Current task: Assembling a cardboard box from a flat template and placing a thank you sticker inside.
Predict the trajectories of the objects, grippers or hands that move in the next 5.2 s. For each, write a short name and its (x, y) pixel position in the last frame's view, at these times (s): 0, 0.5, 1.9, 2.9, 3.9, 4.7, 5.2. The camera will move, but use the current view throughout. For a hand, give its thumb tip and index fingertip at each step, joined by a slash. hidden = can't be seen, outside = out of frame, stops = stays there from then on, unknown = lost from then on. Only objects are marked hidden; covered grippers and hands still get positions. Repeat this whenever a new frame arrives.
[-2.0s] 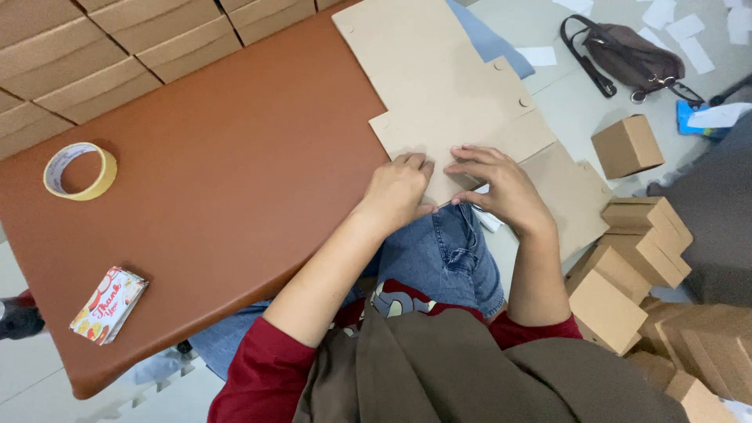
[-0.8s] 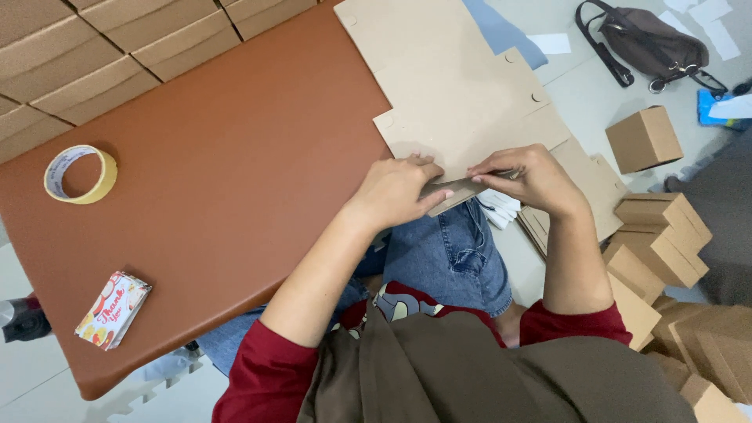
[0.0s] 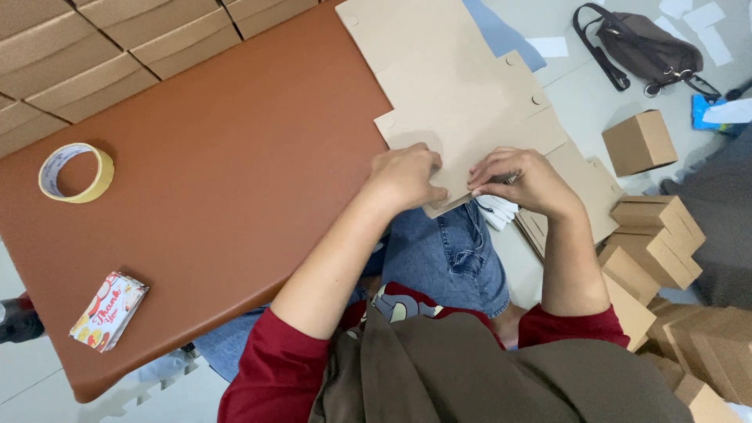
brown cardboard box template: (448, 90) (447, 89) (227, 175) (217, 171) (225, 175) (258, 169) (257, 171)
left hand: (448, 195)/(439, 170) (445, 204)/(441, 167) (207, 288)/(212, 285) (182, 270)/(168, 234) (244, 268)/(201, 227) (256, 267)/(204, 233) (287, 235)/(249, 202)
right hand: (467, 196)/(469, 189) (466, 197)/(468, 191) (360, 212)/(352, 215) (240, 312)/(222, 251) (313, 241)/(300, 186) (323, 216)/(317, 184) (308, 225)/(303, 190)

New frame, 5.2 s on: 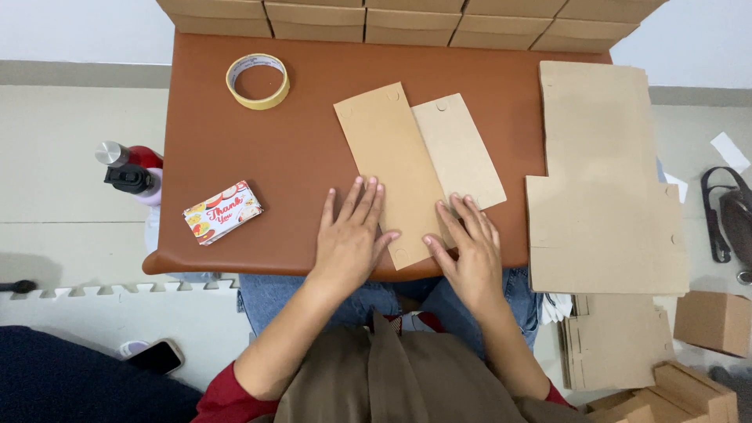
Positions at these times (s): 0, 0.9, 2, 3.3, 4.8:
brown cardboard box template: (409, 167) (394, 181) (394, 182) (446, 195) (381, 204)
left hand: (399, 235)/(383, 188) (388, 166)/(373, 125) (404, 186)/(403, 145) (473, 273)/(479, 210) (369, 281)/(372, 218)
right hand: (425, 238)/(437, 205) (370, 282)/(370, 245) (413, 175)/(434, 146) (526, 220)/(515, 205) (408, 235)/(419, 198)

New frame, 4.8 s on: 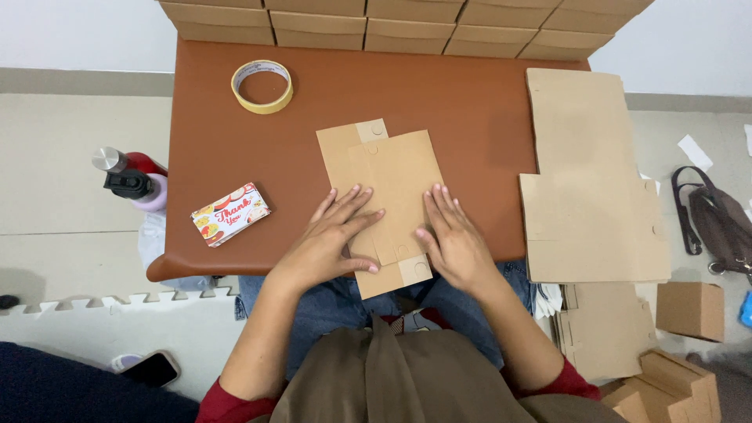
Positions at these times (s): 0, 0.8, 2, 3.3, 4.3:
brown cardboard box template: (390, 202) (391, 204) (388, 131) (396, 144) (389, 145)
left hand: (381, 276)/(382, 216) (383, 279)/(376, 192) (367, 193)/(355, 147) (419, 250)/(423, 219) (412, 232)/(407, 225)
right hand: (416, 231)/(425, 196) (439, 254)/(439, 206) (470, 164)/(463, 151) (412, 279)/(423, 242) (428, 213)/(469, 169)

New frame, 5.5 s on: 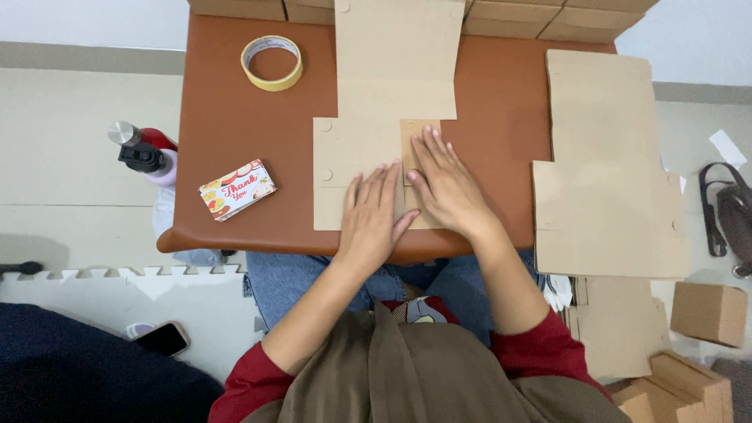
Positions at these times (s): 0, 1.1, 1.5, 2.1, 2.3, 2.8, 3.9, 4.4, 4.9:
brown cardboard box template: (388, 118) (400, 113) (399, 115) (401, 116) (401, 116) (401, 116) (406, 115) (398, 155) (393, 160)
left hand: (419, 212)/(398, 163) (377, 180)/(379, 149) (371, 133)/(372, 110) (336, 196)/(322, 188) (340, 186)/(328, 185) (404, 259)/(378, 204) (390, 220)/(386, 179) (396, 266)/(387, 224) (431, 234)/(426, 176)
right hand: (409, 175)/(412, 140) (401, 208)/(396, 176) (401, 208)/(394, 176) (403, 208)/(396, 175) (402, 208)/(396, 175) (407, 206)/(397, 175) (408, 227)/(408, 197) (411, 268)/(411, 249) (436, 221)/(424, 208)

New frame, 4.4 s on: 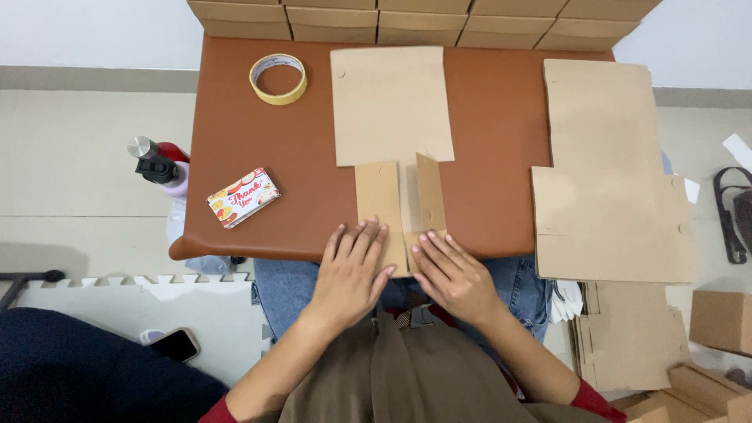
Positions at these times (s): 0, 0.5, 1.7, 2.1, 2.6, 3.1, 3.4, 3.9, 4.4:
left hand: (395, 270)/(386, 229) (429, 238)/(423, 182) (425, 233)/(411, 185) (424, 233)/(412, 185) (423, 233)/(411, 184) (424, 235)/(407, 177) (382, 182)/(334, 147) (395, 179)/(366, 144) (352, 146)/(336, 109)
right hand: (411, 272)/(411, 254) (434, 225)/(423, 214) (423, 148)/(428, 122) (414, 141)/(421, 105) (387, 120)/(406, 84) (376, 92)/(399, 58) (380, 102)/(402, 65) stops

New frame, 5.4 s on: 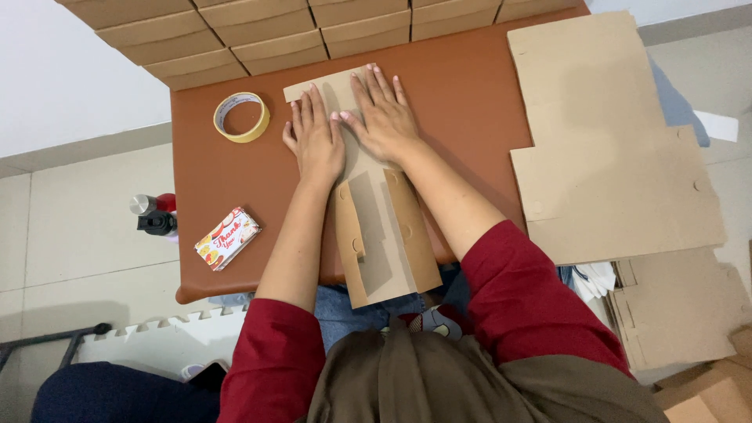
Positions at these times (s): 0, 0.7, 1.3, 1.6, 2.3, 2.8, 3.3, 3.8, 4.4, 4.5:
brown cardboard box template: (364, 179) (361, 182) (363, 180) (369, 184) (315, 186) (308, 189) (322, 189) (315, 195) stops
left hand: (332, 115)/(313, 87) (319, 106)/(296, 74) (301, 77)/(305, 92) (286, 98)/(309, 90) (183, 204)/(190, 200) (358, 218)/(354, 191) (396, 236)/(399, 237) (405, 240)/(402, 252) (396, 241)/(400, 247) (396, 241)/(401, 245)
right hand: (342, 112)/(355, 74) (343, 114)/(352, 76) (350, 110)/(355, 70) (364, 85)/(360, 58) (382, 64)/(372, 70) (458, 224)/(457, 192) (444, 206)/(449, 203) (411, 217)/(413, 224) stops

